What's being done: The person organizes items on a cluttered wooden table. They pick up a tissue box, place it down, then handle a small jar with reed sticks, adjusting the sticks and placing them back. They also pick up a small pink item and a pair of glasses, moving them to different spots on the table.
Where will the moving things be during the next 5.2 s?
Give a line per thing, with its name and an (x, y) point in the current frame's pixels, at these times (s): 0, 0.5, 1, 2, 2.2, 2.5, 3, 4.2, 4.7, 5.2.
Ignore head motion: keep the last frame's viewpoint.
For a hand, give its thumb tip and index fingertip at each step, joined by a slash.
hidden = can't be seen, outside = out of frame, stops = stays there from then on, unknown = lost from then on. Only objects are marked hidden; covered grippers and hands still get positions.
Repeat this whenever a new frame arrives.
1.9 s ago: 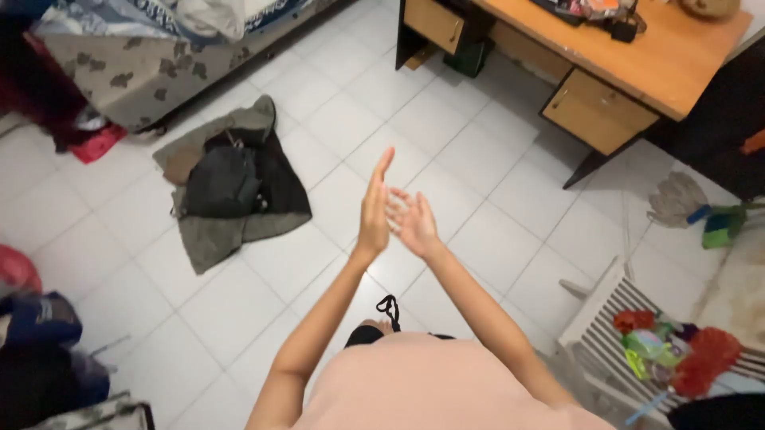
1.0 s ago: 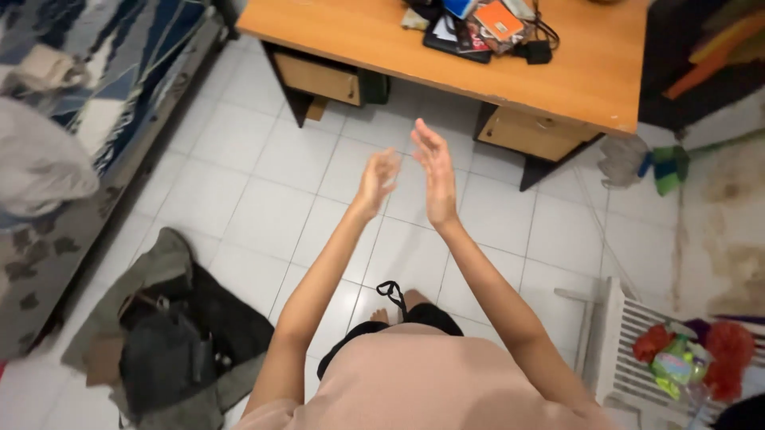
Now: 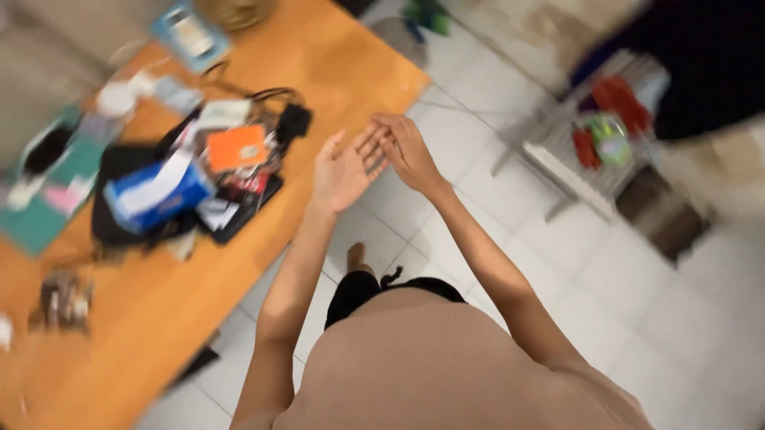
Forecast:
blue tissue pack: (158, 191) (158, 191) (158, 191) (158, 191) (158, 191) (158, 191) (158, 191) (164, 184) (163, 183) (190, 232)
left hand: (342, 130)/(376, 123) (447, 74)/(476, 83) (464, 92)/(475, 88) (281, 49)/(277, 47) (264, 70)/(259, 66) (245, 111)/(240, 108) (213, 176)/(206, 171) (146, 180)/(128, 216) (124, 173)/(85, 206) (152, 235)/(135, 275)
right hand: (382, 138)/(373, 115) (471, 131)/(485, 113) (478, 106)/(475, 94) outside (291, 21)/(284, 24) (263, 57)/(258, 60) (215, 115)/(208, 120) (144, 174)/(129, 166) (141, 169)/(132, 159) (165, 221)/(136, 215)

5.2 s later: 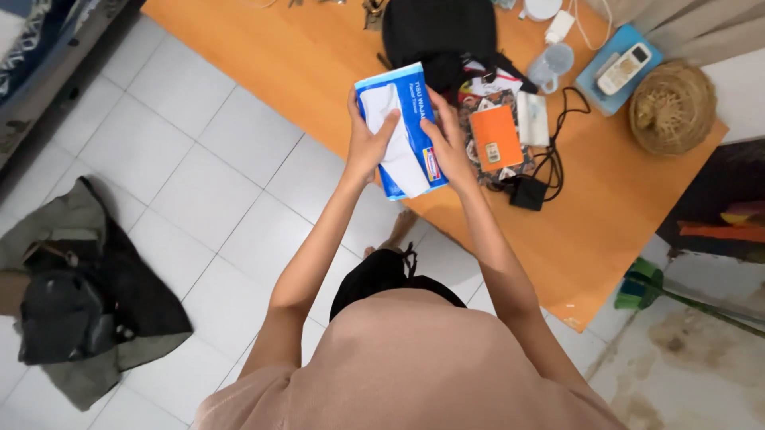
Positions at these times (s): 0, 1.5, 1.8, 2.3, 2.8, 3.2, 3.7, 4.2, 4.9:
blue tissue pack: (402, 131) outside outside outside outside outside outside outside outside
left hand: (399, 106)/(354, 84) outside outside outside outside outside outside outside outside
right hand: (415, 120)/(419, 88) outside outside outside outside outside outside outside outside

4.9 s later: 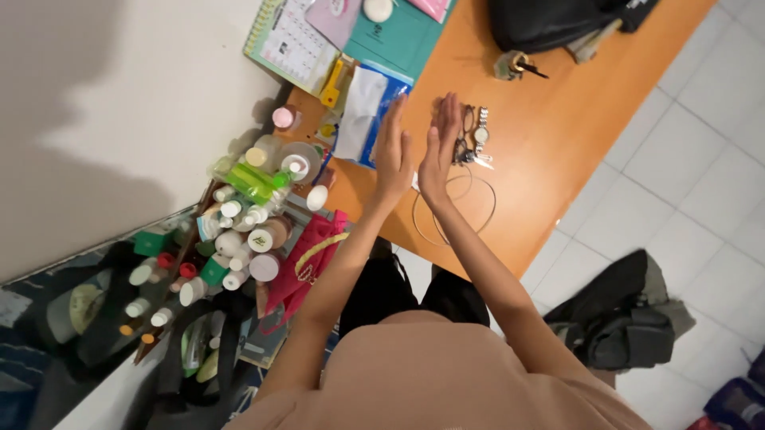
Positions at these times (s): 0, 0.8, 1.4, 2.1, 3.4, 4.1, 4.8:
small glass diffuser jar with gold cap: (510, 66) (510, 66) (510, 66) (510, 66) (510, 66) (517, 85) (540, 141)
bunch of black reed sticks: (534, 70) (534, 70) (534, 70) (534, 70) (534, 70) (532, 88) (554, 149)
left hand: (405, 130)/(406, 98) (553, 206)/(575, 216) (698, 234)/(705, 207) (706, 68)/(704, 45) (515, 77)/(488, 69) (527, 85)/(513, 78) (547, 143)/(532, 135)
right hand: (434, 127)/(458, 97) (565, 225)/(549, 215) (732, 220)/(699, 222) (764, 71)/(742, 83) (540, 55)/(522, 36) (527, 88)/(512, 81) (551, 139)/(538, 135)

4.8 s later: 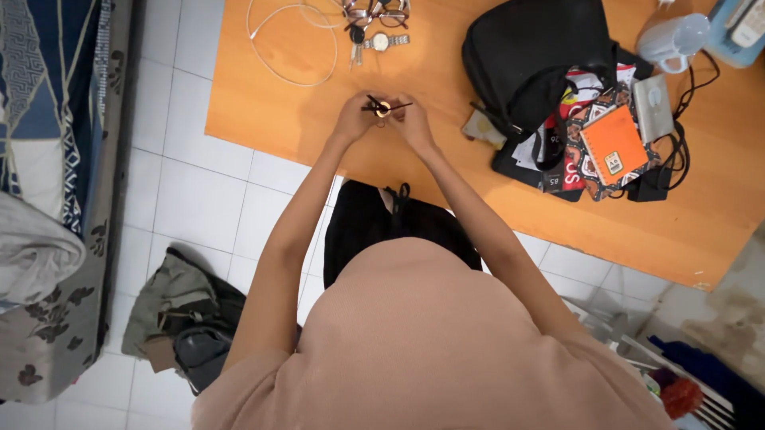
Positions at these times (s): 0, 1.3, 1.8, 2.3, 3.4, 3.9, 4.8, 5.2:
small glass diffuser jar with gold cap: (382, 111) (367, 141) stops
bunch of black reed sticks: (377, 104) (362, 130) (364, 125) (367, 131) (341, 134) (363, 136) (388, 142) (382, 148)
left hand: (382, 121)/(387, 98) (360, 144)/(352, 128) (366, 141)/(364, 116) (369, 146)/(370, 130) (324, 121)/(321, 116) (339, 123)/(338, 119) (299, 105)/(344, 91) (316, 109)/(354, 110)
right hand: (387, 117)/(388, 100) (370, 147)/(370, 132) (363, 141)/(366, 121) (366, 136)/(370, 134) (358, 156)/(357, 147) (359, 149)/(361, 135) (410, 148)/(401, 144) (367, 150)/(370, 152)

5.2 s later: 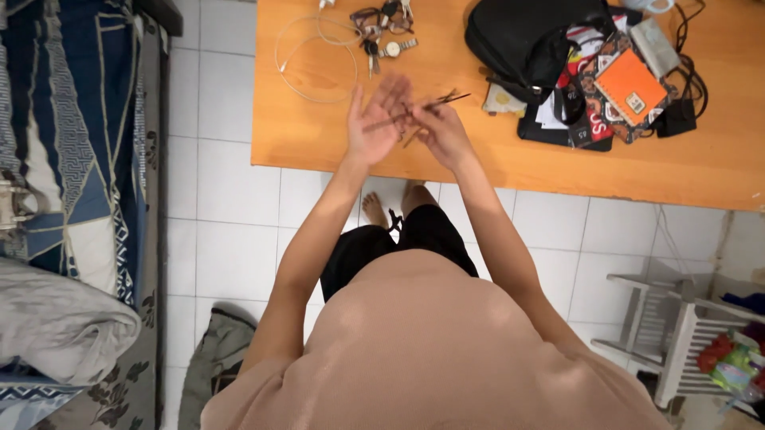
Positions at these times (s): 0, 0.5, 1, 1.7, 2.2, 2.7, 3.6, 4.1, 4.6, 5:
bunch of black reed sticks: (424, 109) (415, 103) (429, 95) (422, 97) (411, 86) (414, 80) (404, 76) (415, 100) stops
left hand: (361, 82)/(396, 73) (385, 92)/(391, 81) (389, 86)/(389, 72) (409, 74)/(421, 60) (414, 57)/(427, 44) (405, 67)/(424, 37) (387, 89)/(397, 75) (434, 145)/(446, 143) (444, 259)/(446, 243) (469, 256)/(486, 249)
right hand: (413, 109)/(415, 112) (418, 96)/(417, 101) (431, 78)/(424, 82) (416, 82)/(430, 84) (411, 78)/(415, 79) (396, 87)/(396, 87) (408, 93)/(407, 87) (457, 132)/(450, 124) (464, 266)/(453, 250) (502, 266)/(499, 246)

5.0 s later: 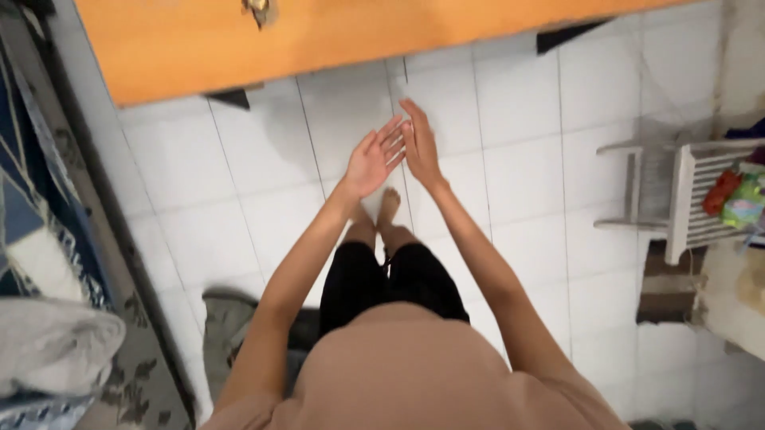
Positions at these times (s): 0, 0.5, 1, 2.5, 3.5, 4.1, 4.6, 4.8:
thin black reed stick: hidden hidden hidden (344, 68) (357, 108) (370, 102) (396, 96) (415, 68)
thin black reed stick: (405, 69) (405, 69) (405, 69) (405, 69) (394, 88) (400, 92) (406, 98) (431, 70)
left hand: (377, 125)/(399, 113) (415, 100)/(423, 82) (397, 86)/(399, 67) (376, 80)/(378, 66) (366, 86)/(363, 86) (374, 89)/(370, 82) (394, 93)/(395, 95) (410, 64)/(412, 66)
right hand: (409, 120)/(402, 98) (415, 87)/(394, 80) (397, 67)/(391, 59) (387, 74)/(387, 60) (394, 90)/(396, 88) (396, 91)/(398, 87) (399, 97)/(399, 95) (412, 71)/(414, 64)

